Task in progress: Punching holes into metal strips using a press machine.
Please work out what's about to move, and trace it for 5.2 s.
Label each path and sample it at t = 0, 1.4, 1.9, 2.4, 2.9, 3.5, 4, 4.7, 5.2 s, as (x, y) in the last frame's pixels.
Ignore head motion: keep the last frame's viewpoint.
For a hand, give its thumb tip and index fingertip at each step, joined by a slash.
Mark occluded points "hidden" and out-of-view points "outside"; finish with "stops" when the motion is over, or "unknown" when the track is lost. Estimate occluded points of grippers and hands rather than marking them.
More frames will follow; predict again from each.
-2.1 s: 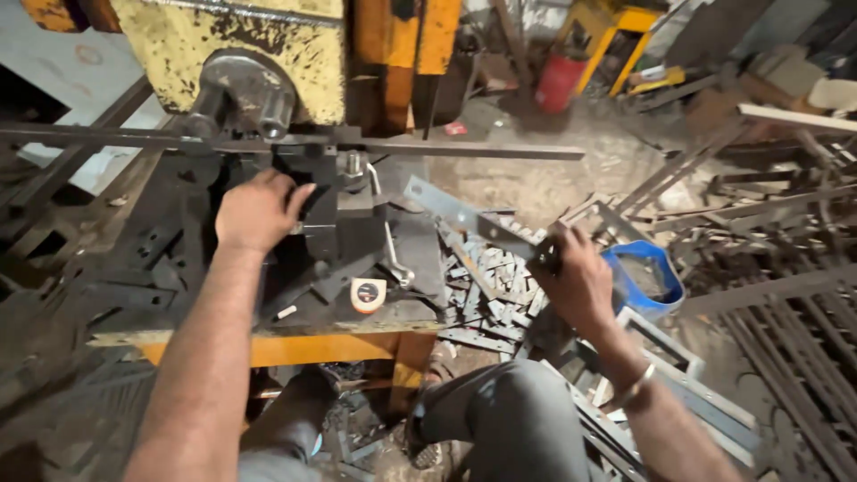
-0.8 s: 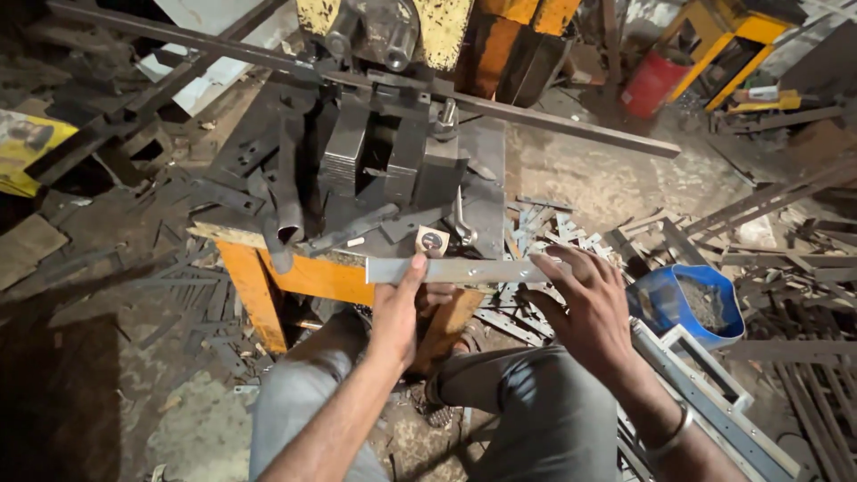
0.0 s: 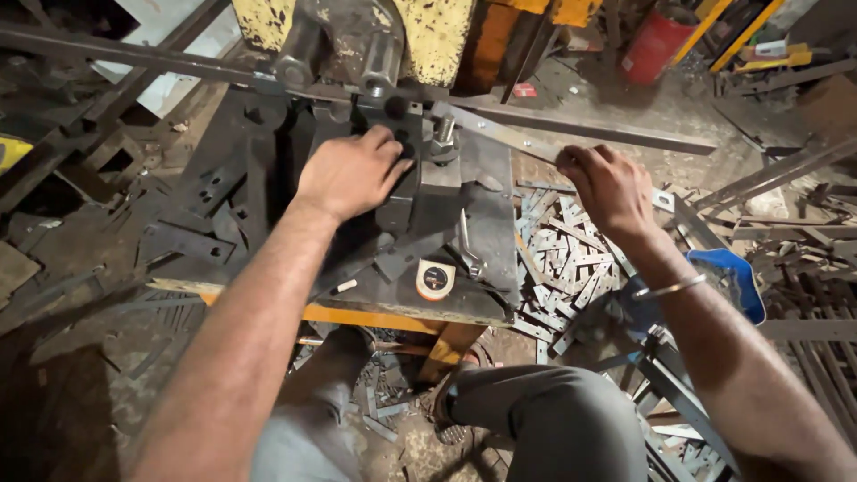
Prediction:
flat steel strip with holes: (552, 154) (479, 106) (480, 106) (480, 106) (472, 108) (468, 105) (474, 105) (508, 116) (537, 154)
left hand: (407, 165)/(393, 153) (388, 140)/(370, 132) (390, 141)/(372, 131) (393, 140)/(372, 126) (383, 134)/(365, 141) (384, 137)/(364, 147) (393, 140)/(366, 146) stops
right hand: (565, 165)/(568, 153) (490, 124)/(489, 96) (492, 122)/(493, 98) (486, 118)/(489, 95) (478, 120)/(484, 98) (475, 120)/(482, 97) (480, 117)/(487, 95) (538, 121)/(509, 104) (555, 187)/(556, 165)

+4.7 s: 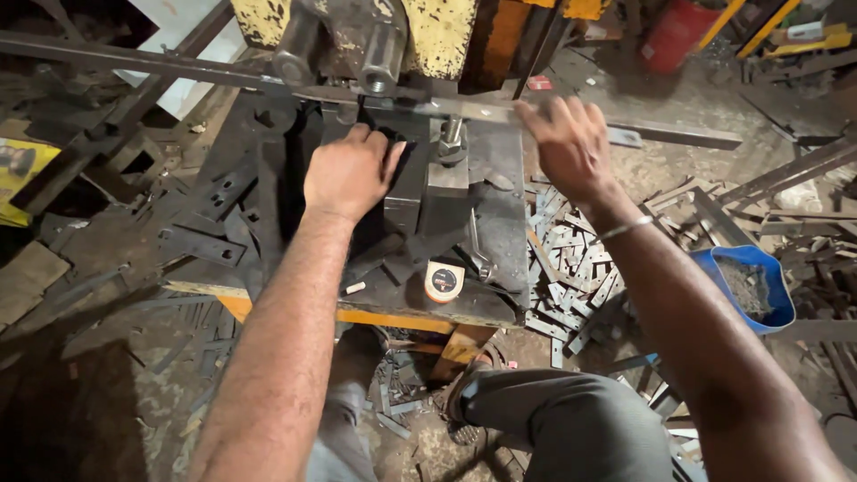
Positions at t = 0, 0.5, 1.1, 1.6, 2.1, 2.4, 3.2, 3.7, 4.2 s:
flat steel strip with holes: (520, 116) (549, 155) (536, 130) (487, 103) (487, 109) (484, 108) (485, 108) (483, 108) (495, 107)
left hand: (402, 146)/(377, 154) (402, 143)/(374, 151) (401, 145)/(375, 155) (402, 145)/(377, 151) (397, 143)/(374, 137) (395, 143)/(372, 137) (398, 147)/(374, 151) stops
right hand: (550, 121)/(520, 105) (567, 189)/(569, 166) (553, 156)/(547, 126) (501, 123)/(507, 94) (501, 127)/(511, 97) (507, 127)/(513, 101) stops

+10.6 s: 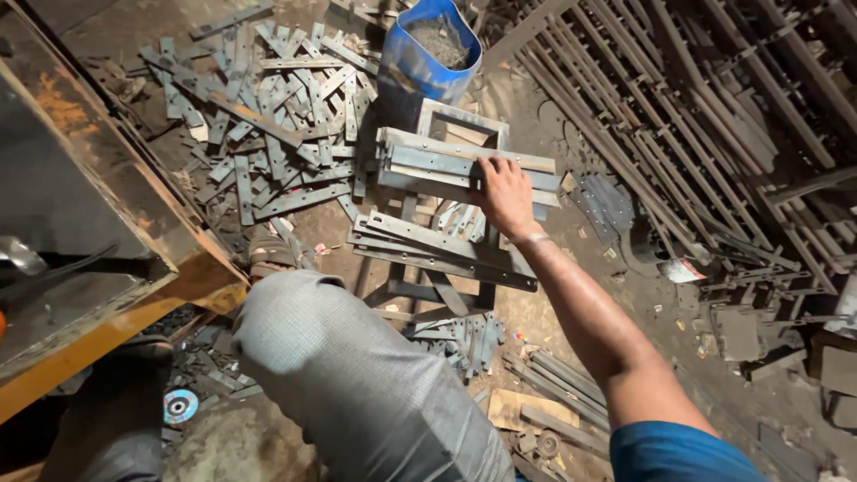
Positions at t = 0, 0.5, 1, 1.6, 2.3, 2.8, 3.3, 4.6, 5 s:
flat steel strip with holes and a rusty side: (471, 183) (473, 154) (472, 130) outside outside outside outside outside outside
right hand: (469, 193)/(479, 158) (484, 169)/(491, 154) (474, 152)/(488, 128) (75, 49)/(62, 11) outside outside outside outside outside

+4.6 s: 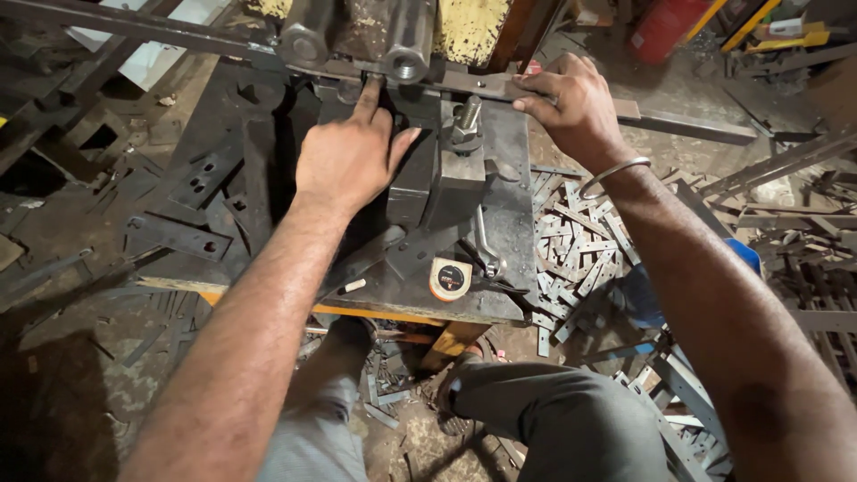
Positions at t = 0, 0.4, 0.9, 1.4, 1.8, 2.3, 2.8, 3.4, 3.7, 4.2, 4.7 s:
flat steel strip with holes and a rusty side: (506, 88) (504, 92) (505, 88) (508, 89) (561, 137) (577, 133) (519, 118) (503, 94) stops
right hand: (514, 107)/(524, 82) (513, 109)/(522, 81) (515, 104)/(522, 79) (530, 108)/(521, 79) (592, 150)/(594, 136) (616, 155)/(613, 145) (550, 154)/(547, 121) (519, 119)/(525, 88) (515, 118)/(524, 86) (523, 110)/(525, 87) (520, 109)/(525, 88)

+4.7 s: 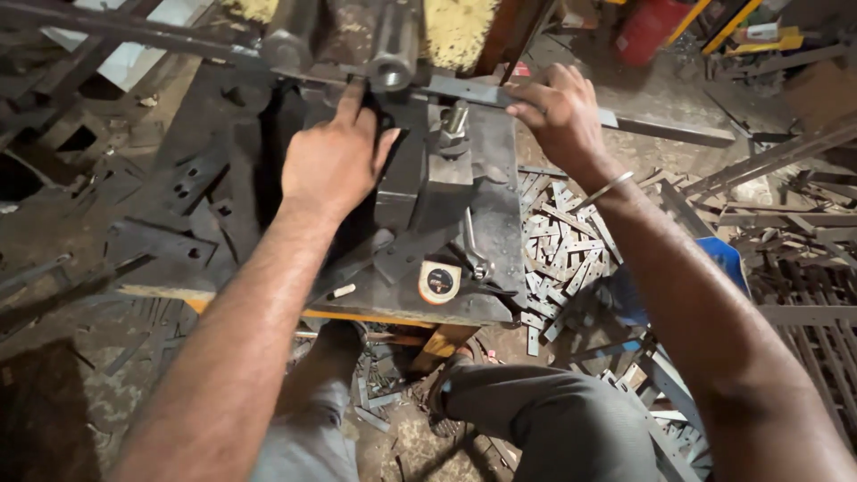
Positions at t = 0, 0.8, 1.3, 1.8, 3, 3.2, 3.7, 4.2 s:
flat steel strip with holes and a rusty side: (489, 94) (486, 96) (508, 104) (632, 283) (477, 403) (509, 374) (580, 158) (517, 114)
left hand: (395, 136)/(360, 127) (390, 135)/(357, 140) (391, 136)/(359, 143) (355, 148)/(336, 149) (382, 415)/(414, 392) (411, 365)/(436, 355) (389, 164)/(374, 155) (391, 149)/(364, 148)
right hand: (506, 111)/(511, 90) (504, 112)/(509, 90) (525, 131)/(528, 93) (677, 323)/(705, 298) (534, 475)/(540, 426) (563, 395)/(572, 347) (601, 187)/(615, 157) (525, 136)/(537, 105)

